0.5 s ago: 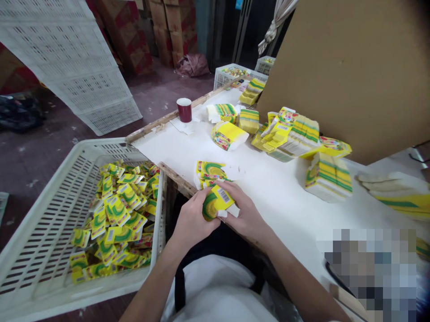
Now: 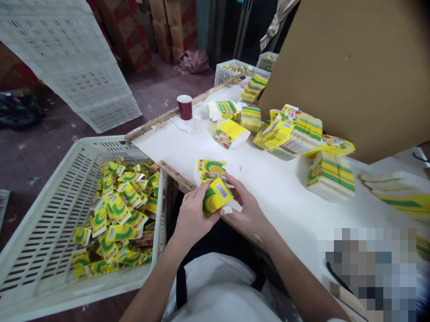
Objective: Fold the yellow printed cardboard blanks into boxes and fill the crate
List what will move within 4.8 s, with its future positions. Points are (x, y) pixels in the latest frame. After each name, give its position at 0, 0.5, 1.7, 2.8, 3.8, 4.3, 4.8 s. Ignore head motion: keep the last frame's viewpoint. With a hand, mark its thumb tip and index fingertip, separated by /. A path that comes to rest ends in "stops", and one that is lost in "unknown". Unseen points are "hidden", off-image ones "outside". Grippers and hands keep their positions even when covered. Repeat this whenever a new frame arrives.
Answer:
yellow printed cardboard box: (216, 196) (215, 199) (68, 231) (74, 260) stops
yellow printed cardboard blank: (213, 168) (213, 168) (212, 170) (224, 201) (204, 206) (193, 200) (193, 206)
left hand: (217, 209)/(212, 184) (214, 208)/(210, 187) (129, 201)/(153, 193) (208, 203)/(199, 190) (204, 208)/(205, 203) (193, 198)/(201, 187) (196, 205)/(209, 194)
right hand: (220, 210)/(226, 174) (219, 208)/(217, 182) (228, 178)/(220, 169) (241, 211)/(234, 196) (229, 220)/(218, 207) (213, 223)/(217, 209) (206, 214)/(213, 202)

